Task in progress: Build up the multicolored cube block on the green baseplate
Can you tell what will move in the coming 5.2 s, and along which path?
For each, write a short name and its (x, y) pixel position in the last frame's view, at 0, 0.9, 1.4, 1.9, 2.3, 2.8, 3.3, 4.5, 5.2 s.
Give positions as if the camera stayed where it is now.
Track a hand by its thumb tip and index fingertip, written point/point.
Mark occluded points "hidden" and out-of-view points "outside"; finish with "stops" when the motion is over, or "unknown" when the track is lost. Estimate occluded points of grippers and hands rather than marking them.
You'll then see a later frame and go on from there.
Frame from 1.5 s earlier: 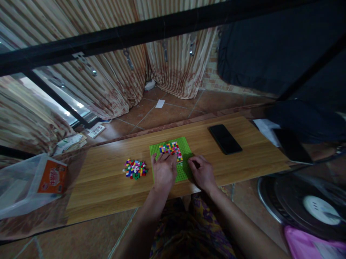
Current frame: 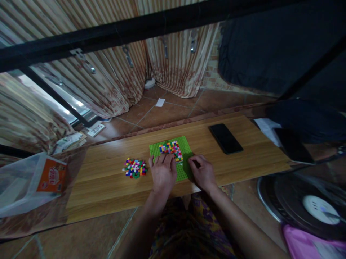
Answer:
left hand: (173, 159)/(175, 157) (175, 163)/(178, 155) (175, 163)/(178, 155) (153, 177)/(155, 170) (142, 179)/(144, 176) (144, 177)/(146, 175) (155, 166)/(159, 165) (174, 156)/(175, 156) (173, 162)/(177, 155)

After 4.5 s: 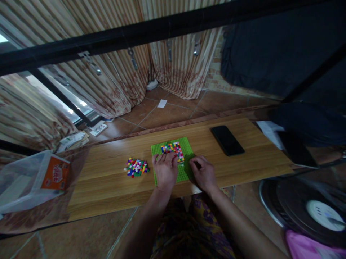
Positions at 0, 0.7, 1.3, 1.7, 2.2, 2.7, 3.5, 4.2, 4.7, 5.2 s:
small green brick: hidden hidden hidden hidden hidden (149, 169) (173, 153) (173, 158) hidden hidden
left hand: (176, 157)/(177, 156) (174, 163)/(178, 156) (175, 164)/(178, 155) (150, 174)/(153, 166) (146, 174)/(151, 168) (148, 171)/(151, 169) (173, 159)/(176, 160) (171, 161)/(175, 159) stops

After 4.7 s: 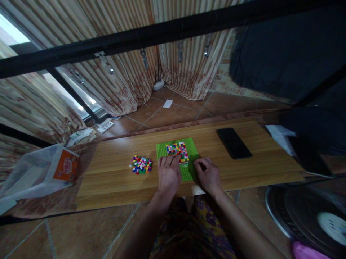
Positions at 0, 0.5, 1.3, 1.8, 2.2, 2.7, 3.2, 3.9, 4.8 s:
small dark green brick: hidden hidden (143, 172) (143, 172) (140, 176) (153, 173) (173, 157) (177, 153) hidden
left hand: (176, 163)/(181, 157) (176, 163)/(181, 157) (142, 178)/(144, 172) (140, 177)/(142, 170) (140, 178)/(140, 174) (153, 176)/(153, 172) (171, 161)/(176, 158) (175, 158)/(177, 153) (174, 154)/(170, 147)

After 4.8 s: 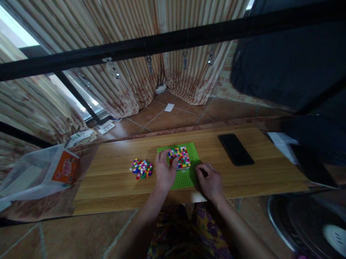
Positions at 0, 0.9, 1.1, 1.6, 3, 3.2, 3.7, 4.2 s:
left hand: (175, 158)/(171, 151) (157, 159)/(154, 153) (140, 172)/(139, 167) (139, 178)/(140, 176) (136, 172)/(137, 171) (134, 174)/(135, 172) stops

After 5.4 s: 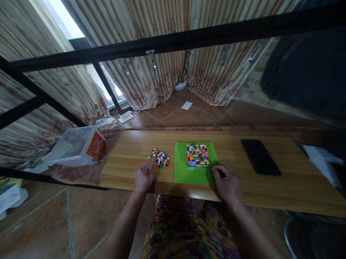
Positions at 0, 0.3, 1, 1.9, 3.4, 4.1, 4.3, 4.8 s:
small lavender brick: hidden hidden hidden hidden hidden (158, 150) (151, 158) (149, 162)
left hand: (152, 164)/(155, 161) (156, 164)/(158, 159) (158, 164)/(158, 160) (151, 163)/(153, 162) (160, 155)/(163, 150) (158, 152)/(158, 152) (154, 158)/(151, 157) (154, 162)/(152, 163)

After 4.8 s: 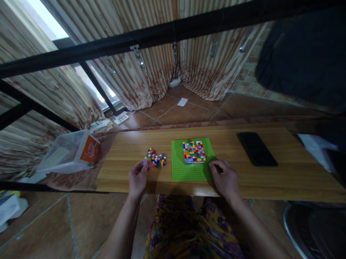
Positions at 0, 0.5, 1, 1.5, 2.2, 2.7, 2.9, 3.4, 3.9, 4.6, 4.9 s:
left hand: (149, 162)/(148, 163) (151, 159)/(152, 159) (144, 158)/(147, 157) (148, 159)/(151, 157) (150, 157)/(151, 158) (151, 161)/(150, 157) (149, 160)/(149, 159) (147, 162)/(148, 164) (153, 165)/(154, 168) (149, 167)/(151, 166) (148, 167)/(152, 166)

